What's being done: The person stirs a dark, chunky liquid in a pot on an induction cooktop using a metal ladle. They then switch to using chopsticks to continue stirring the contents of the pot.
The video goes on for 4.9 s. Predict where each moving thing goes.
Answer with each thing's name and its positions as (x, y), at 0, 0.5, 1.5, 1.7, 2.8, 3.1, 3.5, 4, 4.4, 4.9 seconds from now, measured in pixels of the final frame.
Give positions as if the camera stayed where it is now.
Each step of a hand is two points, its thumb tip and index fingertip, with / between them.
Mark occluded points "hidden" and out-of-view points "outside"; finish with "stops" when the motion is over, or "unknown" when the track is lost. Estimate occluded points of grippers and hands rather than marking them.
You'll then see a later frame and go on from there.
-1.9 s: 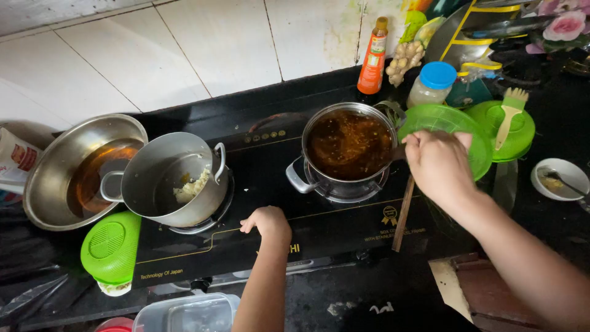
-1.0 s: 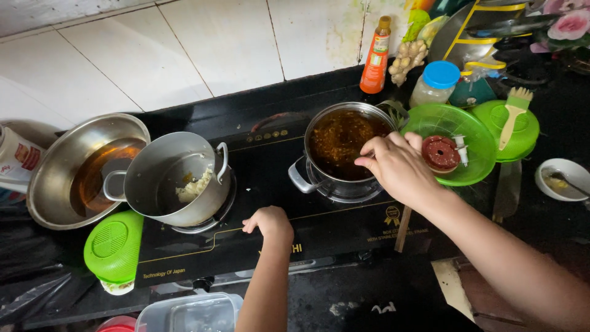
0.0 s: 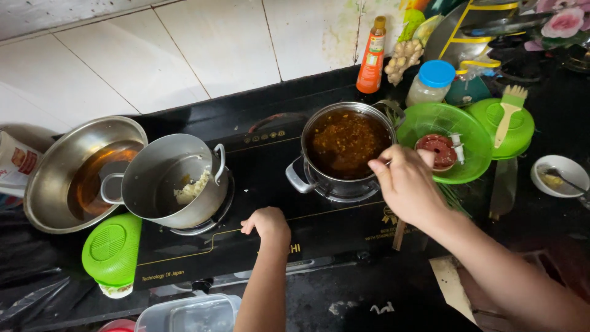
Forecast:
metal ladle: (376, 163) (373, 166) (375, 145) (372, 147) (366, 137) (376, 138) (383, 160) (362, 135) (391, 140) (391, 155)
left hand: (264, 232)/(259, 224) (267, 236)/(262, 226) (283, 260)/(265, 237) (286, 256)/(258, 232) (279, 223)/(271, 215) stops
right hand: (371, 158)/(379, 164) (377, 175)/(377, 163) (404, 174)/(395, 161) (403, 176)/(391, 162) (382, 166)/(374, 154) (397, 135)/(391, 135) (399, 146)/(391, 147) (385, 142)/(377, 133) (410, 141)/(405, 137) (429, 147)/(420, 144)

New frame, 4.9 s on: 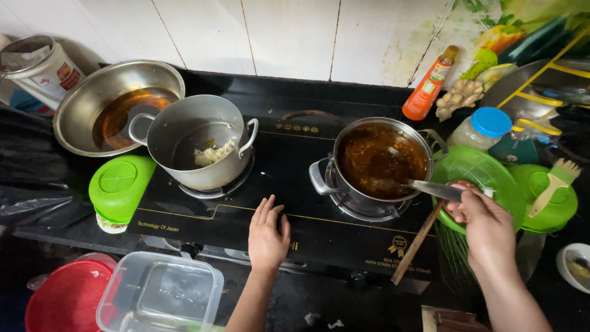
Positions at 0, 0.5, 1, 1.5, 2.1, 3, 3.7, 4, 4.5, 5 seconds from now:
metal ladle: (420, 186) (427, 166) (434, 143) (423, 176) (410, 183) (430, 145) (418, 185) (413, 183) (417, 161) (424, 162)
right hand: (465, 192)/(456, 186) (488, 187)/(481, 176) (475, 183)/(465, 169) (450, 186)/(444, 176) (453, 192)/(444, 183) (470, 185)/(461, 169) (450, 186)/(436, 182) (456, 189)/(443, 182) (473, 183)/(462, 171) (462, 190)/(452, 174)

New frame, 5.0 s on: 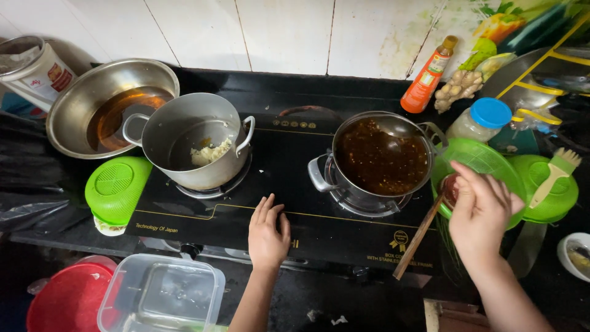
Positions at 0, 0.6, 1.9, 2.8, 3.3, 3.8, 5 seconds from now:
metal ladle: (424, 156) (413, 182) (427, 156) (424, 179) (407, 184) (393, 173) (397, 167)
right hand: (463, 183)/(452, 167) (453, 186)/(440, 178) (455, 181)/(446, 172) (452, 179)/(443, 172) (421, 183)/(416, 175) (399, 177)/(402, 163) (399, 176)/(398, 165)

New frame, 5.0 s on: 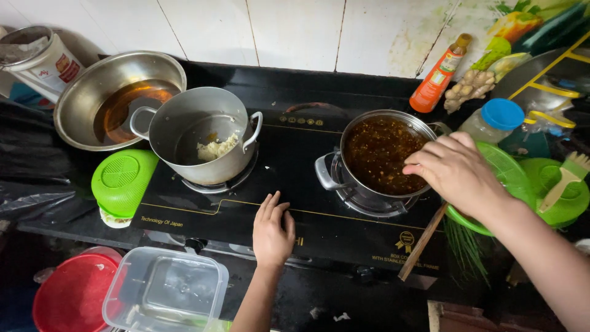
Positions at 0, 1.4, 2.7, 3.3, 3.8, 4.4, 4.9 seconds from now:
metal ladle: (406, 166) (414, 179) (431, 153) (443, 175) (414, 169) (410, 150) (411, 149)
right hand: (408, 176)/(407, 164) (430, 177)/(430, 174) (451, 165)/(445, 152) (470, 158)/(456, 163) (428, 170)/(424, 155) (440, 148)/(439, 139) (448, 154)/(448, 150)

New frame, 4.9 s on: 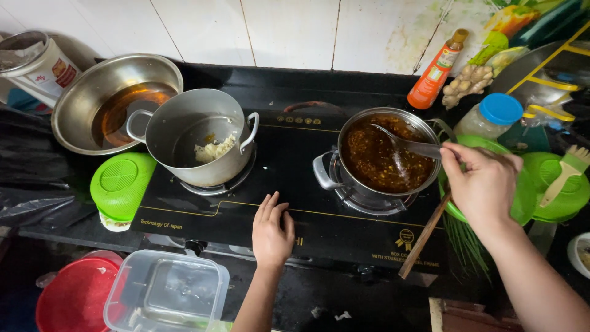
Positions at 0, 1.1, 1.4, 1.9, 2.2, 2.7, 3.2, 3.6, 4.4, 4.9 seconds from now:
metal ladle: (409, 147) (437, 173) (423, 175) (410, 151) (419, 149) (440, 160) (422, 171) (402, 165) (422, 175) (417, 179)
right hand: (446, 150)/(446, 146) (472, 158)/(469, 166) (444, 162)/(437, 156) (437, 149)/(433, 138) (447, 151)/(442, 144) (467, 165)/(461, 159) (452, 177)/(446, 172) (429, 174)/(426, 169) (448, 182)/(443, 178) (458, 182)/(452, 179)

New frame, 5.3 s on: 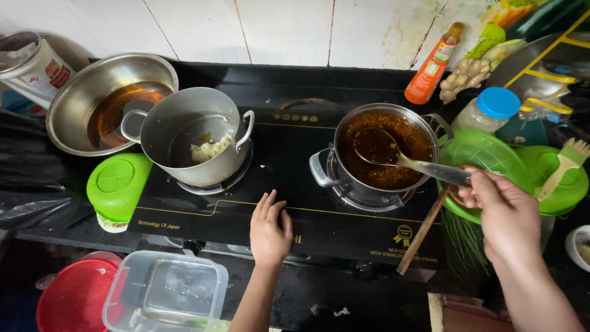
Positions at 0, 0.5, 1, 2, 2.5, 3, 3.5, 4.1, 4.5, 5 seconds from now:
metal ladle: (415, 165) (422, 156) (430, 149) (444, 134) (435, 145) (430, 162) (424, 179) (429, 154) (445, 133) (438, 159)
right hand: (475, 177)/(468, 168) (486, 170)/(480, 164) (496, 167)/(491, 161) (500, 170)/(497, 164) (473, 167)/(474, 162) (463, 166)/(459, 165) (464, 169)/(454, 178) (492, 161)/(480, 164) (492, 156)/(492, 154) (467, 165)/(466, 160)

